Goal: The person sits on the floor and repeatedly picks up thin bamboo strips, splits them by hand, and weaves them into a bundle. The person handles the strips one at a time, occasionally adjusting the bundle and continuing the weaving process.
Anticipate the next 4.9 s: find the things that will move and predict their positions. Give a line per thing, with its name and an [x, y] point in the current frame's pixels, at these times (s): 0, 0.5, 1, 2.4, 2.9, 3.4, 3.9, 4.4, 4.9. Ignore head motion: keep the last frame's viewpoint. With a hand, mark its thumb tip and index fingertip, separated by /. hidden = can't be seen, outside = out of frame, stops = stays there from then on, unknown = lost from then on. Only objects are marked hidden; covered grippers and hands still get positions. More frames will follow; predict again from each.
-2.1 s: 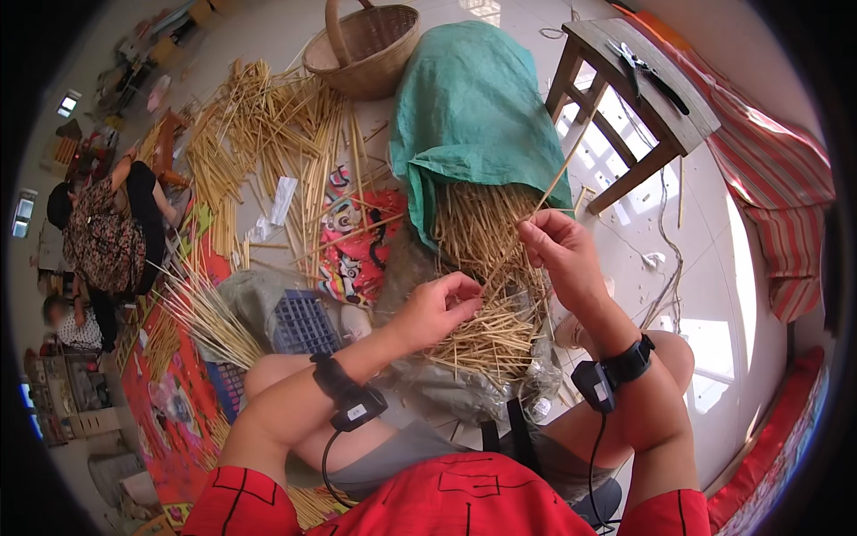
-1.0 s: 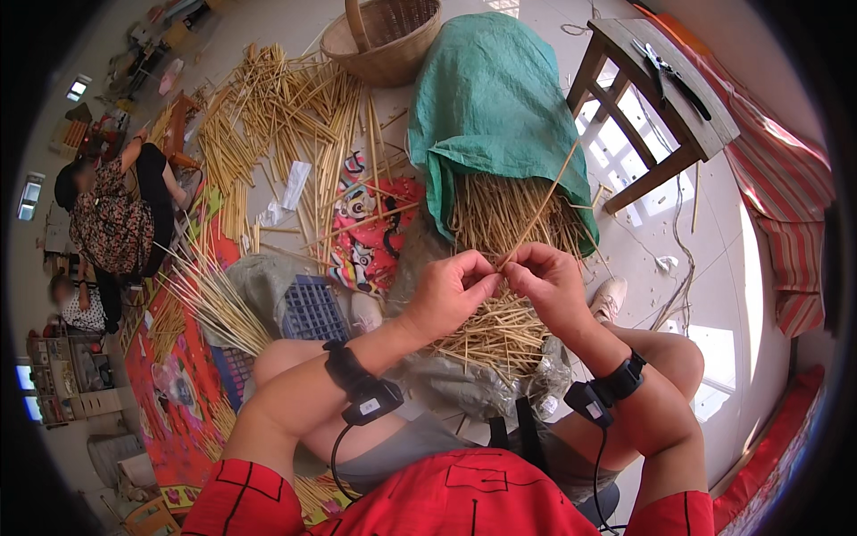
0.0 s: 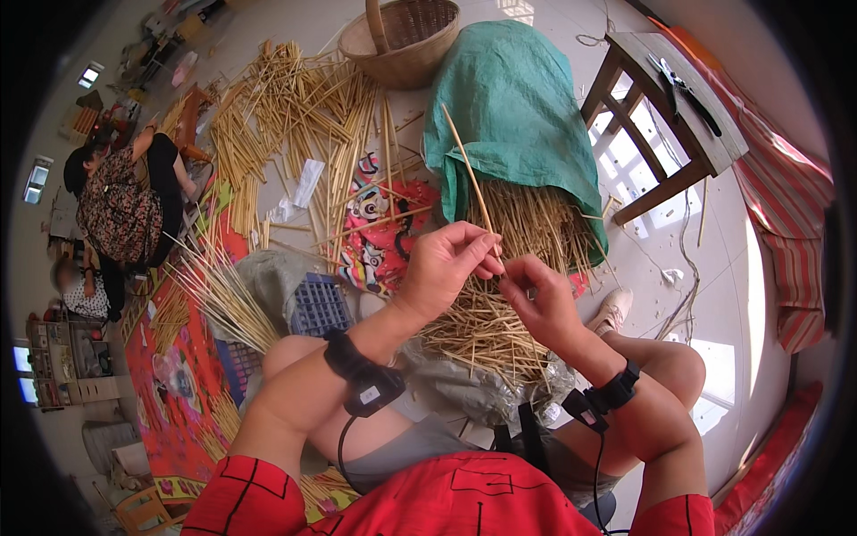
thin straw stalk: [475, 188] [475, 200] [465, 208] [462, 214] [466, 212] [467, 212] [474, 207] [454, 230] [447, 245]
left hand: [491, 239]/[497, 242] [497, 255]/[507, 255] [494, 260]/[497, 263] [497, 269]/[496, 267] [504, 264]/[505, 264] [505, 262]/[509, 264] [502, 266]/[504, 265] [489, 253]/[488, 253] [397, 182]/[398, 184]
right hand: [503, 283]/[508, 275] [510, 279]/[514, 274] [506, 283]/[505, 279] [509, 274]/[501, 279] [512, 274]/[509, 276] [516, 267]/[506, 276] [512, 271]/[502, 280] [507, 280]/[495, 296] [511, 291]/[502, 308]

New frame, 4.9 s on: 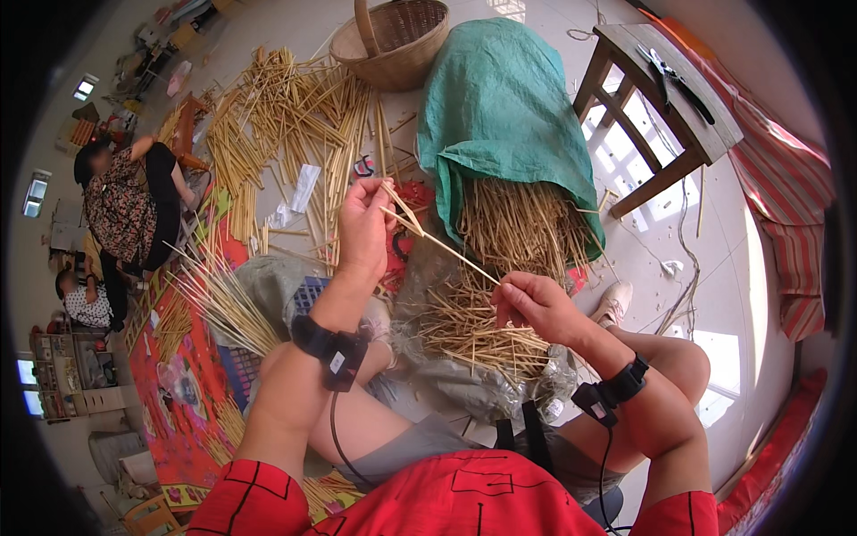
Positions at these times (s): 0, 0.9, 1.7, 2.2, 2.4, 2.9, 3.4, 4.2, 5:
thin straw stalk: [439, 244] [500, 178] [453, 213] [451, 218] [452, 220] [453, 217] [452, 220] [465, 316] [479, 239]
left hand: [387, 183]/[389, 186] [445, 290]/[445, 268] [420, 183]/[427, 181] [412, 182]/[426, 180] [410, 181]/[428, 185] [423, 194]/[433, 207] [415, 186]/[414, 201] [513, 348]/[508, 345] [489, 252]/[483, 258]
right hand: [505, 287]/[496, 305] [536, 240]/[522, 253] [505, 273]/[495, 284] [499, 284]/[493, 286] [498, 285]/[495, 287] [499, 283]/[497, 285] [499, 283]/[497, 285] [508, 266]/[506, 266] [499, 278]/[502, 266]

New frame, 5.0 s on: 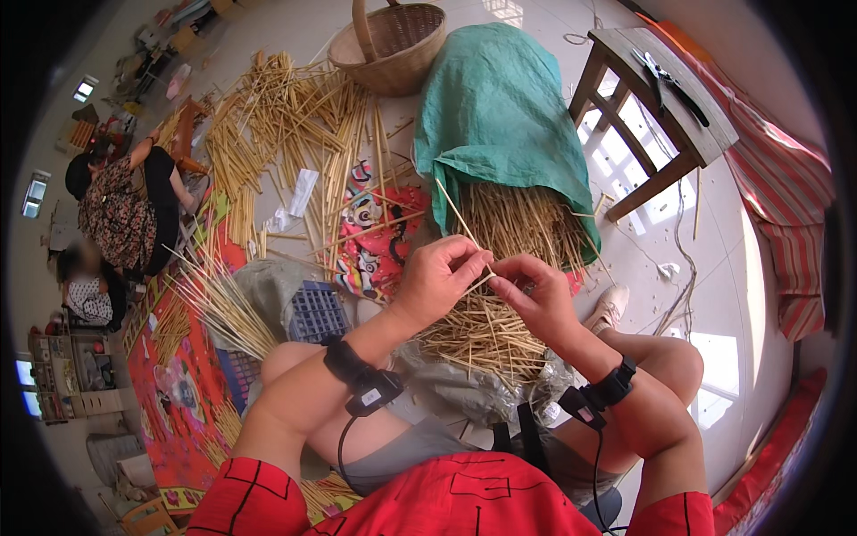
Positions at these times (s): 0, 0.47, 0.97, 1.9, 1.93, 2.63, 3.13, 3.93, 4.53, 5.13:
thin straw stalk: [475, 244] [459, 237] [401, 208] [209, 170] [189, 179] [224, 337] hidden hidden hidden hidden
long straw stalk with leaf sheath: hidden hidden hidden hidden hidden hidden hidden hidden [468, 276] [510, 336]
left hand: [484, 256]/[479, 262] [459, 227]/[466, 240] [364, 177]/[381, 191] [210, 163]/[234, 149] [191, 171]/[213, 157] [258, 363]/[263, 365] [229, 291]/[232, 281] [445, 291]/[441, 281] [473, 285]/[467, 276] [515, 341]/[512, 357]
right hand: [495, 282]/[498, 270] [525, 257]/[523, 263] [506, 301]/[509, 314] [506, 301]/[506, 289] [506, 302]/[506, 291] [509, 307]/[508, 301] [511, 308]/[517, 301] [544, 255]/[548, 250] [463, 387]/[459, 386] [499, 291]/[505, 304]

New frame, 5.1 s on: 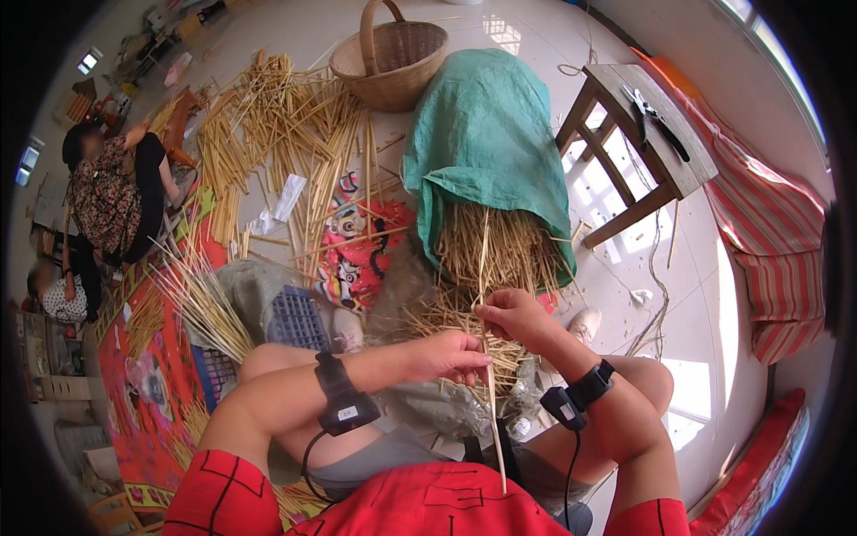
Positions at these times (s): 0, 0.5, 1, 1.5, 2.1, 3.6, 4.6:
long straw stalk with leaf sheath: [486, 348] [457, 364] [410, 314] [392, 176] [391, 182] [410, 236] [452, 181]
left hand: [491, 353]/[487, 369] [452, 286]/[454, 302] [379, 223]/[390, 231] [410, 230]/[414, 223] [434, 246]/[438, 255] [414, 223]/[413, 241] [472, 283]/[473, 286]
right hand: [477, 305]/[482, 319] [452, 370]/[458, 382] [447, 357]/[435, 387] [470, 311]/[461, 321] [478, 305]/[472, 305] [467, 318]/[466, 314] [467, 325]/[465, 328]

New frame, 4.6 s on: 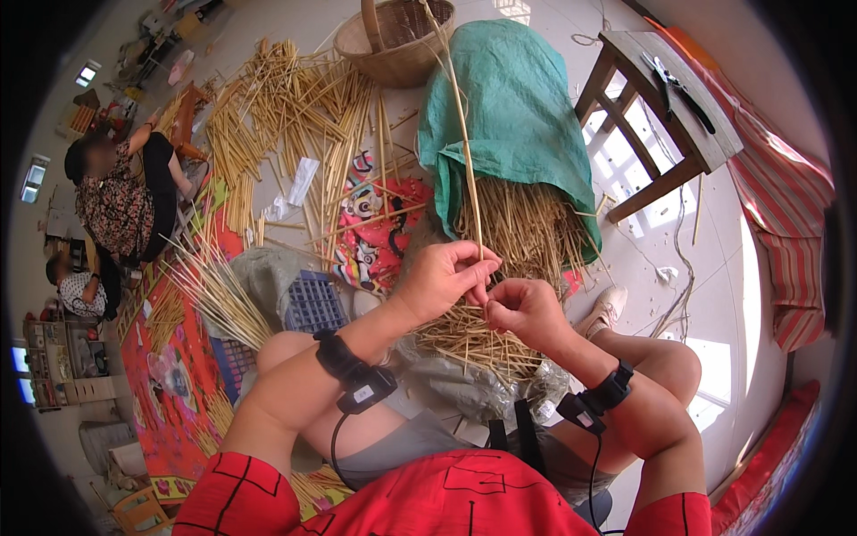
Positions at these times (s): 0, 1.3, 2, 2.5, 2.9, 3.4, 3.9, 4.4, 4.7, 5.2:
long straw stalk with leaf sheath: [467, 154] [481, 152] [489, 152] [467, 152] [463, 152] [451, 150] [436, 145] [549, 152] [536, 150] [550, 150]
left hand: [494, 263]/[495, 266] [495, 269]/[503, 266] [496, 271]/[505, 269] [484, 256]/[501, 246] [482, 254]/[499, 246] [485, 259]/[508, 251] [475, 248]/[499, 248] [499, 290]/[503, 301] [499, 293]/[496, 307] [504, 297]/[495, 315]
right hand: [490, 308]/[488, 311] [489, 311]/[487, 315] [488, 310]/[490, 316] [496, 301]/[493, 306] [488, 305]/[482, 305] [491, 300]/[491, 310] [503, 309]/[508, 311] [505, 276]/[500, 272] [505, 275]/[499, 279] [507, 280]/[502, 282]

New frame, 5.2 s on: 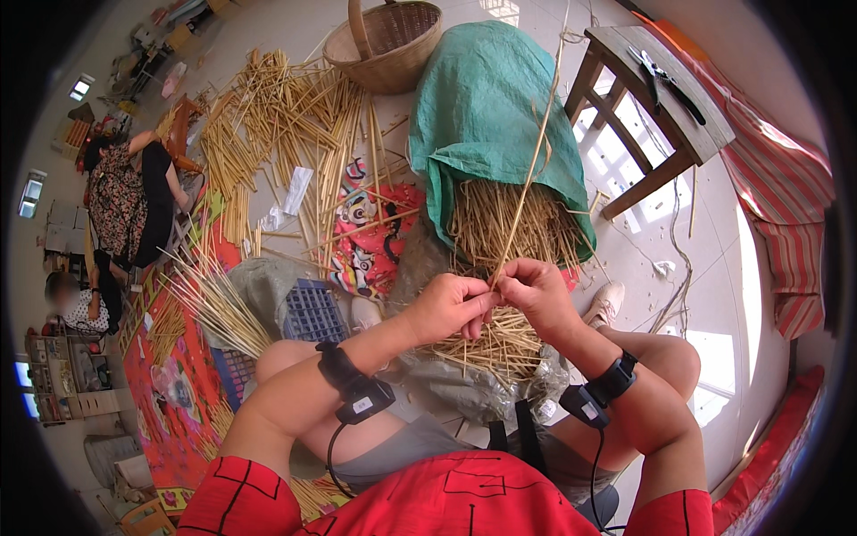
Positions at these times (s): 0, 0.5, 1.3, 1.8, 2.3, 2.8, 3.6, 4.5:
long straw stalk with leaf sheath: [537, 150] [545, 153] [536, 150] [530, 149] [496, 152] [517, 149] [554, 164] [541, 159]
left hand: [496, 298]/[489, 317] [499, 301]/[487, 320] [500, 302]/[492, 324] [496, 302]/[496, 324] [497, 307]/[515, 326] [499, 317]/[508, 339] [489, 285]/[490, 291] [492, 291]/[488, 298]
right hand: [499, 281]/[495, 284] [499, 285]/[496, 289] [500, 283]/[499, 288] [500, 283]/[499, 288] [500, 285]/[499, 290] [512, 273]/[509, 270] [507, 260]/[499, 260] [500, 279]/[500, 282]

